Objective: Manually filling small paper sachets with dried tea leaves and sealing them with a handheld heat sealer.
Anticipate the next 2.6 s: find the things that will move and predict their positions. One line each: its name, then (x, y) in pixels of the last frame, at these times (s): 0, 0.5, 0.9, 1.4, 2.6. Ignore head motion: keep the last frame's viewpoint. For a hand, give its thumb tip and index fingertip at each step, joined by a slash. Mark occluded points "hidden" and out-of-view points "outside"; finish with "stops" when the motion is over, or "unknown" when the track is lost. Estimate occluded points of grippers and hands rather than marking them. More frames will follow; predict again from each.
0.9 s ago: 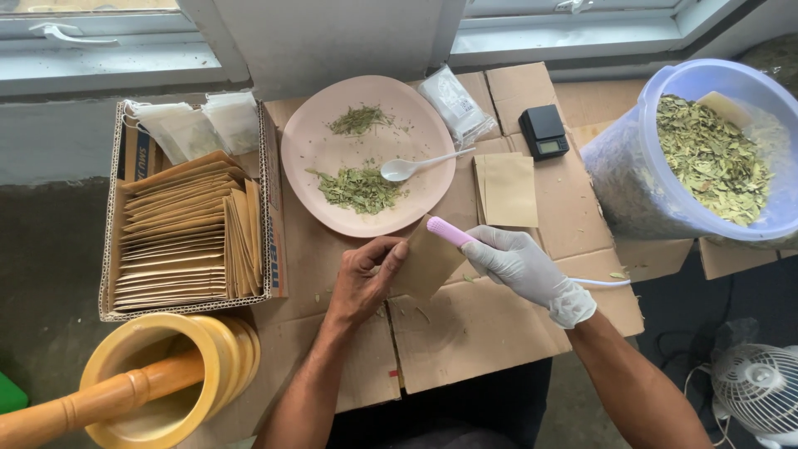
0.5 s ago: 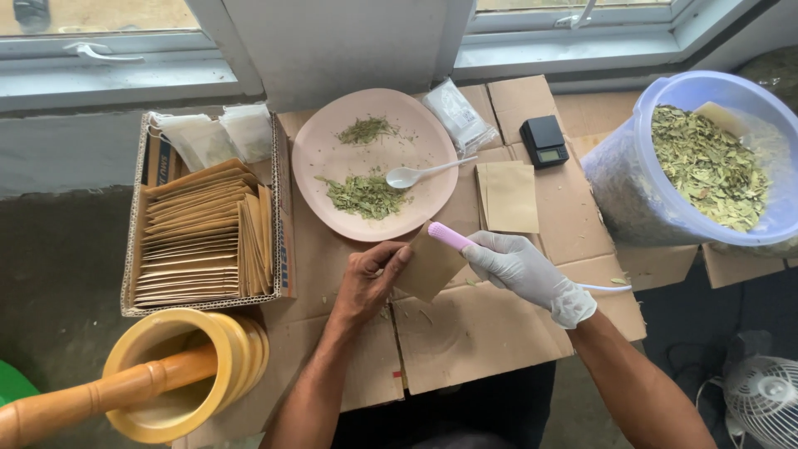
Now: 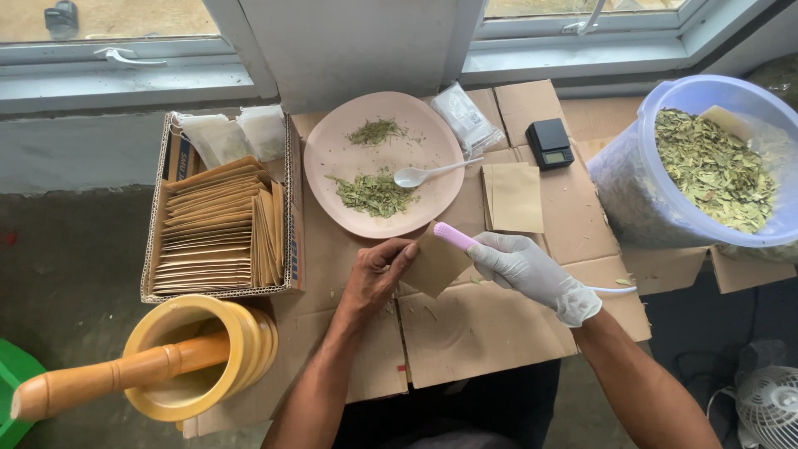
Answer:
pink handheld heat sealer: (464, 242) (465, 243) (465, 244) (465, 247) (507, 227)
right hand: (467, 247)/(470, 266) (465, 246)/(480, 276) (465, 249)/(479, 277) (468, 250)/(480, 277) (509, 245)/(504, 212)

